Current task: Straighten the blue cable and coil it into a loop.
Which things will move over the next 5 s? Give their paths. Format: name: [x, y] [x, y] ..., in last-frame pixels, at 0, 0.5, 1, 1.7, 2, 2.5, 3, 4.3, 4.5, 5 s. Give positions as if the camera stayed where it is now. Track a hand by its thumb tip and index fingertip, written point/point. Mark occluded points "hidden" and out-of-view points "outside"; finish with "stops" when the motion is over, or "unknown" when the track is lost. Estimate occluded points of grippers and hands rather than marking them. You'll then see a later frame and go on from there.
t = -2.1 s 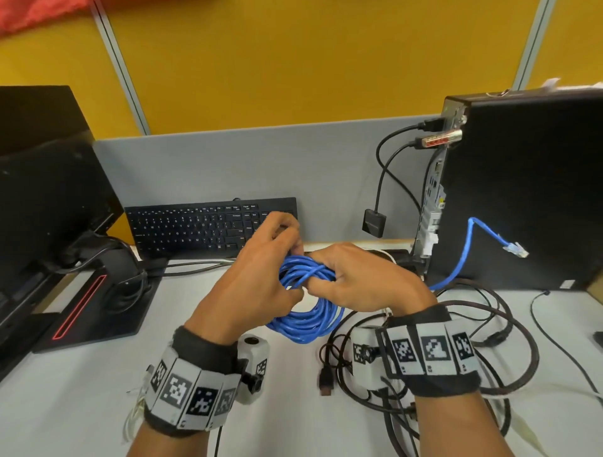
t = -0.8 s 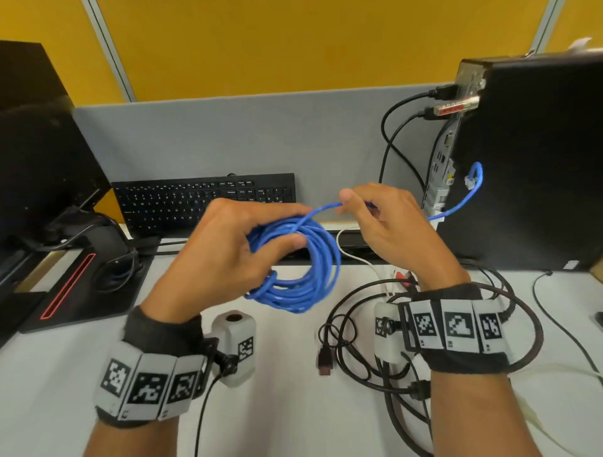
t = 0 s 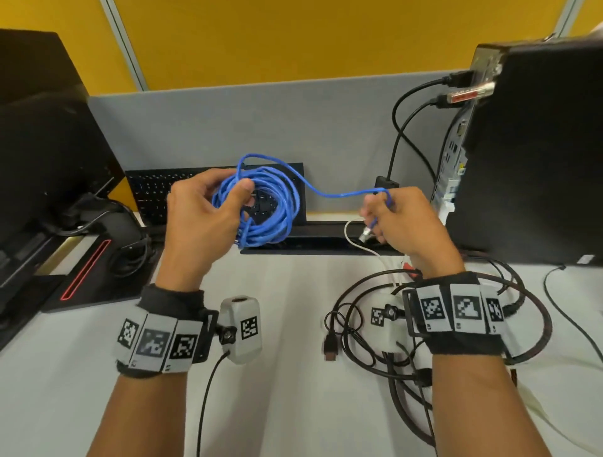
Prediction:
blue ethernet cable: [262, 205] [318, 224] [314, 216] [302, 219] [312, 223] [302, 226] [310, 212] [270, 205] [296, 225] [351, 238]
left hand: [246, 178]/[250, 173] [311, 198]/[314, 188] [303, 190]/[302, 178] [294, 193]/[289, 186] [302, 198]/[293, 192] [292, 200]/[286, 203] [296, 191]/[294, 182] [260, 196]/[261, 165] [289, 232]/[281, 200] [364, 236]/[354, 205]
right hand: [372, 195]/[363, 216] [325, 212]/[314, 207] [307, 227]/[295, 191] [306, 220]/[319, 200] [314, 221]/[329, 201] [303, 230]/[300, 217] [369, 147]/[356, 166] [382, 165]/[380, 179] [391, 141]/[387, 151] [382, 138]/[374, 156]

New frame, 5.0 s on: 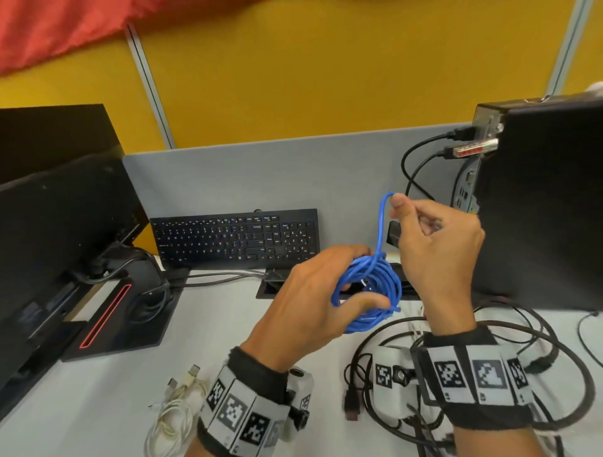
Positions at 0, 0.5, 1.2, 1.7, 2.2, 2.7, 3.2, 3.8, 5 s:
blue ethernet cable: [369, 290] [340, 274] [322, 265] [307, 239] [297, 244] [310, 256] [346, 287] [359, 290] [343, 266]
left hand: [382, 290]/[371, 257] [337, 245]/[342, 235] [318, 245]/[321, 233] [303, 233]/[299, 216] [288, 224]/[291, 217] [304, 246]/[294, 229] [349, 295]/[330, 263] [359, 284]/[368, 247] [343, 245]/[335, 223]
right hand: [395, 194]/[388, 209] [378, 223]/[364, 216] [323, 273]/[333, 234] [311, 255]/[298, 255] [349, 224]/[339, 229] [422, 190]/[395, 195] [388, 193]/[362, 183] [424, 189]/[397, 177] [342, 272]/[340, 237]

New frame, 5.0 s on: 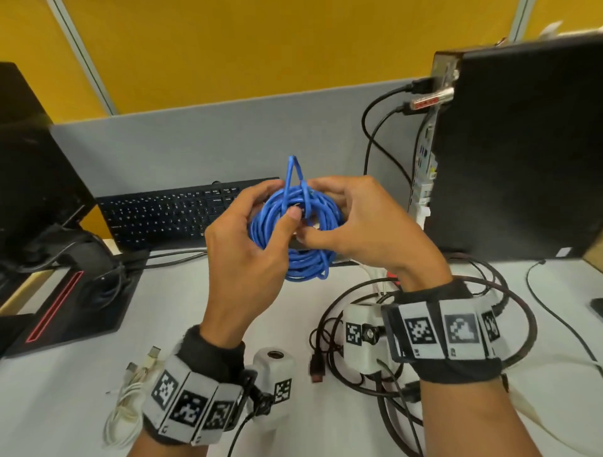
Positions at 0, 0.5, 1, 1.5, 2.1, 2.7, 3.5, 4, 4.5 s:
blue ethernet cable: [297, 231] [316, 257] [289, 252] [272, 244] [228, 226] [208, 216] hidden hidden [189, 299]
left hand: [294, 208]/[285, 185] [299, 225]/[284, 203] [297, 234]/[295, 193] [283, 247]/[293, 215] [276, 233]/[283, 229] [264, 217]/[274, 213] [268, 200]/[272, 208] [290, 238]/[285, 229] [268, 221]/[269, 216]
right hand: [296, 237]/[294, 201] [293, 241]/[297, 234] [298, 258]/[294, 243] [303, 248]/[294, 251] [297, 217]/[284, 217] [273, 225]/[270, 203] [309, 202]/[309, 203] [300, 210]/[302, 210] [268, 225]/[284, 190]

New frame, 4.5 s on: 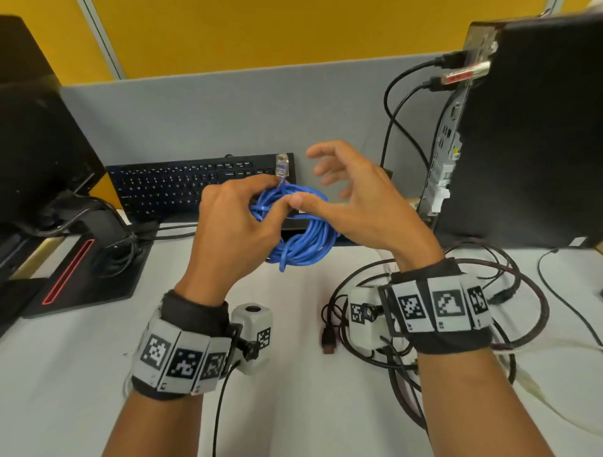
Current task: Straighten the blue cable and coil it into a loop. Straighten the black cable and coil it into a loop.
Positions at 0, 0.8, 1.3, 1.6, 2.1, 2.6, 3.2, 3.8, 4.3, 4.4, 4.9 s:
blue ethernet cable: hidden outside outside [169, 441] hidden hidden hidden hidden hidden hidden hidden
black HDMI cable: [345, 325] [345, 325] [345, 325] [350, 335] [353, 278] [376, 277] [373, 220] [358, 156] [347, 200] [352, 190] [344, 188]
left hand: [290, 193]/[290, 188] [243, 263]/[232, 251] [219, 287]/[198, 295] [209, 285]/[182, 279] [275, 289]/[280, 259] [306, 318]/[299, 306] [317, 255]/[313, 236] [267, 219]/[278, 215] [316, 250]/[342, 251] [329, 252]/[350, 250] [354, 291]/[348, 266]
right hand: [291, 197]/[306, 163] [265, 310]/[268, 278] [338, 354]/[342, 325] [367, 366]/[356, 341] [390, 265]/[364, 269] [407, 260]/[394, 256] [378, 345]/[372, 337] [387, 383]/[389, 354] [372, 245]/[360, 241] [382, 230]/[352, 240] [345, 278]/[345, 271]

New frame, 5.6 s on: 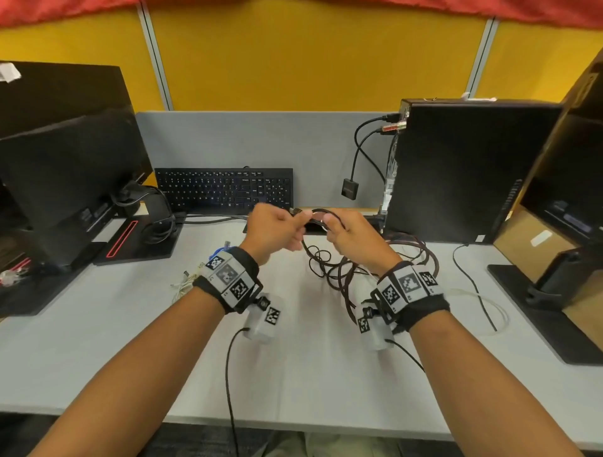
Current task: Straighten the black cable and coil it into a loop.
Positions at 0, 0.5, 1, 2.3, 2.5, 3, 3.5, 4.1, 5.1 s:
black HDMI cable: [318, 213] [309, 235] [316, 192] [320, 138] [312, 138] [300, 150] [315, 151] [333, 173] [308, 118]
dark braided cable with red plugs: [363, 273] [363, 273] [363, 273] [363, 273] [363, 273] [363, 273] [363, 273] [363, 273] [349, 245]
thin white cable: [336, 232] [336, 232] [336, 232] [336, 232] [336, 232] [336, 232] [336, 232] [336, 232] [318, 305]
thin black wire: [318, 261] [318, 261] [318, 261] [318, 261] [318, 261] [318, 261] [318, 261] [318, 261] [335, 292]
left hand: [309, 211]/[302, 225] [308, 197]/[295, 221] [296, 213]/[307, 220] [292, 145]/[296, 156] [283, 164]/[288, 171] [291, 185]/[295, 182] [299, 196]/[305, 194] [329, 207]/[339, 208] [297, 135]/[304, 139]
right hand: [325, 214]/[314, 226] [307, 229]/[319, 225] [344, 177]/[335, 200] [337, 240]/[336, 253] [353, 209]/[352, 227] [355, 180]/[353, 196] [365, 199]/[380, 220] [376, 158]/[369, 168] [357, 230]/[354, 226]

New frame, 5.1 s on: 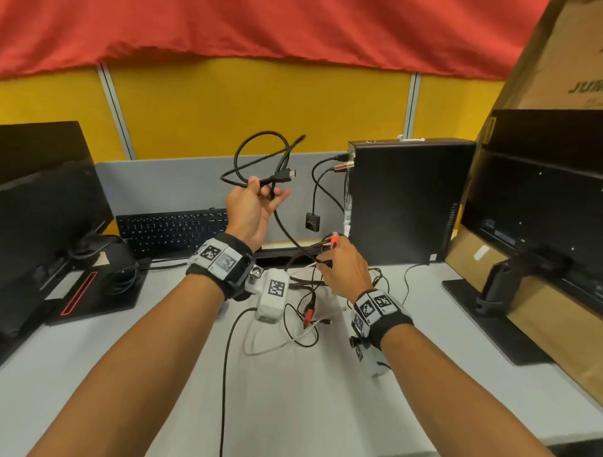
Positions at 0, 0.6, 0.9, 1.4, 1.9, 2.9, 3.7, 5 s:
black HDMI cable: [264, 165] [285, 241] [278, 236] [278, 236] [270, 219] [246, 178] [268, 167] [277, 249]
dark braided cable with red plugs: [309, 278] [329, 295] [335, 309] [323, 293] [324, 307] [343, 311] [358, 318] [358, 318]
thin white cable: [287, 339] [293, 264] [304, 257] [297, 246] [287, 238] [315, 238] [309, 211] [309, 211]
thin black wire: [301, 325] [344, 286] [344, 294] [350, 279] [314, 284] [343, 281] [335, 261] [335, 261]
left hand: [255, 181]/[262, 183] [248, 251]/[252, 248] [243, 239]/[245, 237] [247, 229]/[251, 233] [233, 225]/[238, 234] [237, 167]/[210, 183] [224, 195]/[221, 218] [249, 215]/[251, 222]
right hand: [321, 261]/[318, 257] [336, 211]/[330, 205] [341, 213]/[335, 212] [336, 191]/[322, 188] [324, 192]/[327, 198] [368, 209]/[368, 218] [347, 196]/[349, 196] [340, 198]/[344, 206]

